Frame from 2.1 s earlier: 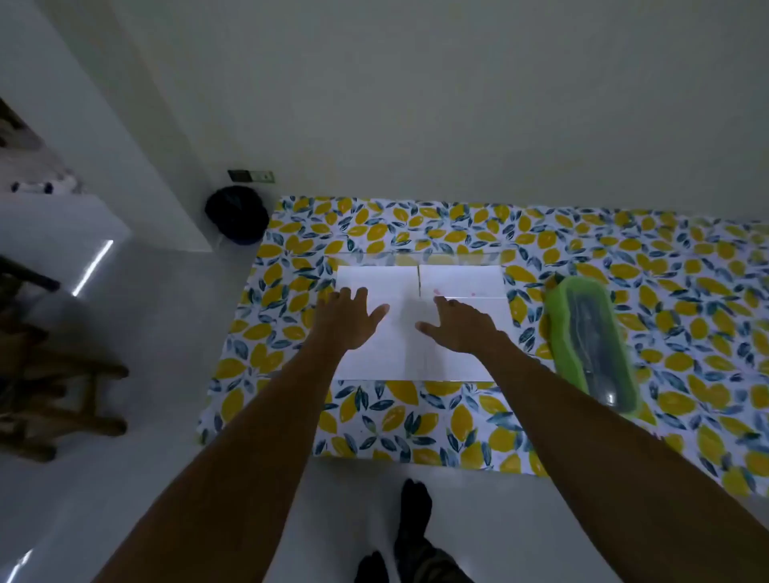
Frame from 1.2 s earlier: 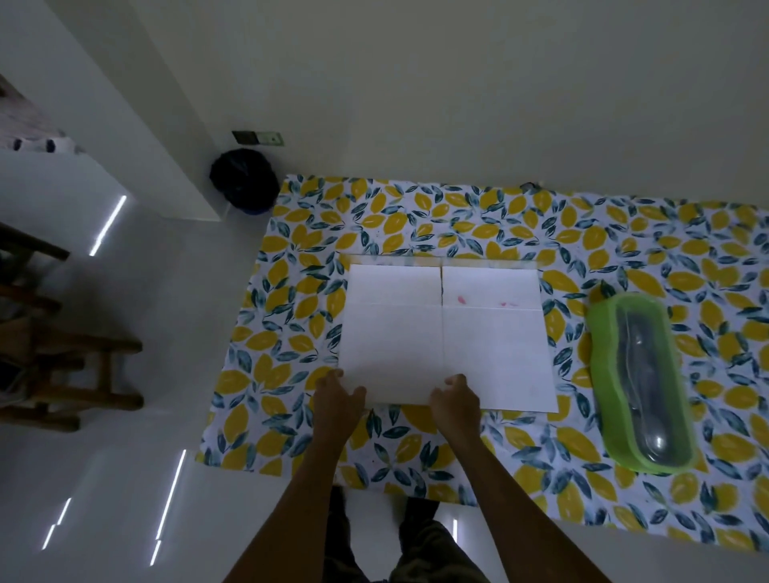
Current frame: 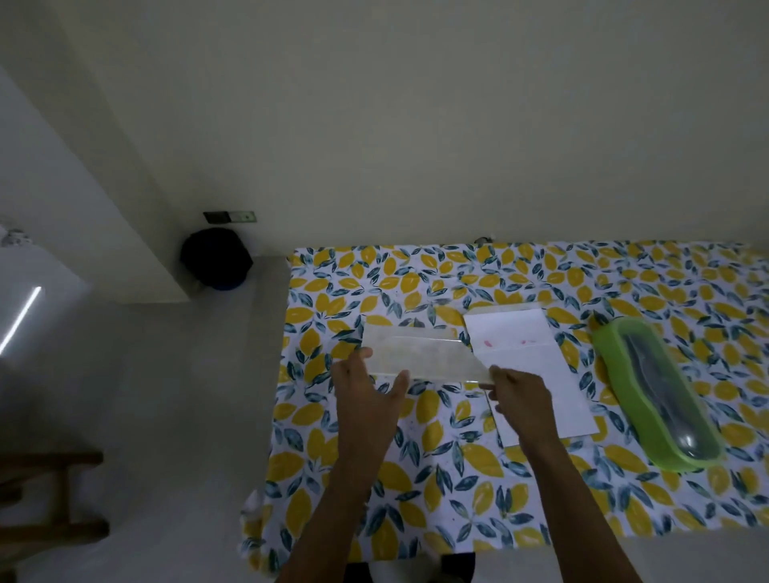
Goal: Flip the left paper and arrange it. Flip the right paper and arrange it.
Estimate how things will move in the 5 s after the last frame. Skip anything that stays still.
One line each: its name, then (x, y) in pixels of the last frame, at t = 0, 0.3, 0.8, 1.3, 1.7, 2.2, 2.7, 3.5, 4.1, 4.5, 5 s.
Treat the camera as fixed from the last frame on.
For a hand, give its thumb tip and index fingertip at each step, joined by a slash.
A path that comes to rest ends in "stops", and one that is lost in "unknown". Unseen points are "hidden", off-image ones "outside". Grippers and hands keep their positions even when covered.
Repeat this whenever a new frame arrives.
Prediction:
Thai food menu in clear stand: (421, 357) (423, 358) (417, 341) stops
Chinese food menu in clear stand: (526, 367) (526, 367) (526, 367) (526, 367) (526, 367) (526, 367) (526, 371) (596, 416) (552, 329) (546, 325) (557, 326)
left hand: (406, 369)/(376, 352) (389, 350)/(373, 341) (381, 296)/(365, 290) (390, 304)/(379, 290) (499, 379)/(496, 374) (531, 410)/(508, 397) (527, 415)/(499, 415) (599, 433)/(574, 432) (547, 290)/(515, 282) (548, 291)/(522, 280) (577, 304)/(527, 270)
right hand: (495, 367)/(482, 384) (506, 335)/(492, 368) (482, 292)/(481, 316) (495, 342)/(491, 334) (553, 390)/(551, 381) (595, 408)/(596, 403) (596, 402)/(595, 400) (716, 438)/(711, 427) (650, 267)/(643, 294) (646, 266)/(628, 282) (681, 285)/(670, 271)

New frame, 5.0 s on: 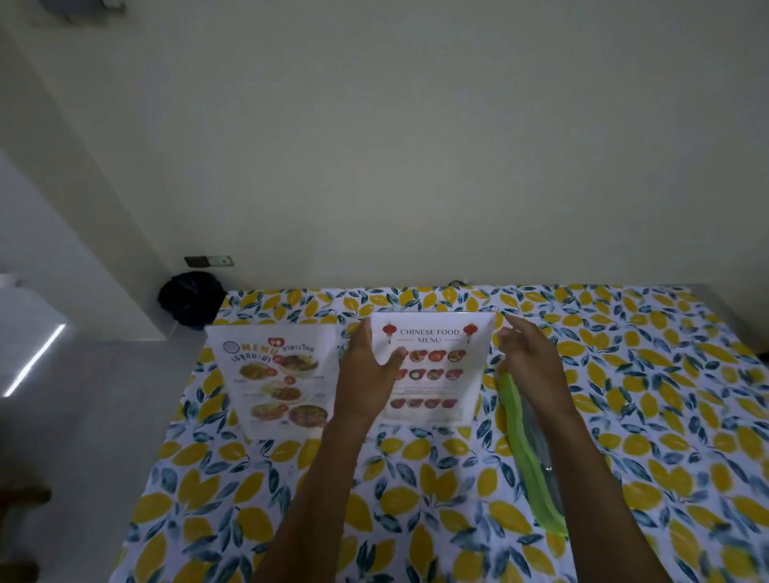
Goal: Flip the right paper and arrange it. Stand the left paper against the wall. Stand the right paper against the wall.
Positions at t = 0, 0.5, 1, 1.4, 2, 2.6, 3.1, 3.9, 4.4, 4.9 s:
Thai food menu in clear stand: (280, 381) (280, 381) (280, 381) (288, 377) (253, 282) (251, 257) stops
left hand: (404, 346)/(366, 313) (277, 442)/(252, 402) (231, 418)/(201, 397) (239, 405)/(226, 400) (208, 297)/(205, 302) (216, 270)/(213, 278) (216, 277)/(208, 281) (218, 321)/(200, 314) (323, 378)/(301, 364) (384, 383)/(362, 368)
right hand: (501, 328)/(504, 315) (351, 428)/(375, 381) (334, 423)/(359, 391) (334, 411)/(349, 395) (299, 298)/(311, 302) (293, 278)/(295, 277) (302, 287)/(304, 282) (295, 328)/(300, 310) (420, 405)/(422, 380) (495, 400)/(502, 381)

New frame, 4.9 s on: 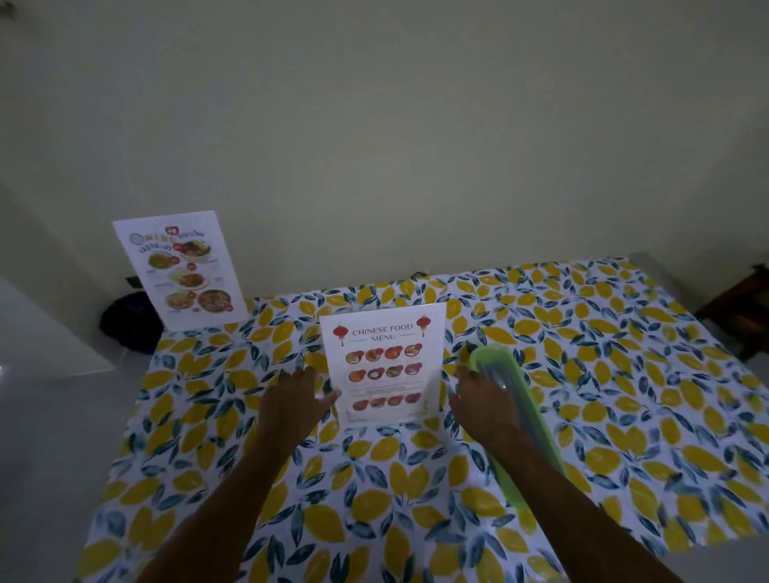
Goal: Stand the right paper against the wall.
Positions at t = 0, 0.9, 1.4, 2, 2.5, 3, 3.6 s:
Chinese food menu in clear stand: (384, 367) (421, 308) (609, 219) (647, 230) (629, 222) (631, 220) (640, 216)
left hand: (341, 388)/(317, 375) (383, 325)/(369, 329) (583, 235)/(564, 240) (622, 242)/(606, 245) (606, 239)/(587, 236) (609, 241)/(589, 227) (618, 233)/(592, 215)
right hand: (455, 390)/(461, 369) (478, 319)/(482, 318) (649, 228)/(649, 228) (678, 243)/(683, 243) (659, 239)/(668, 239) (657, 239)/(661, 240) (662, 238)/(672, 233)

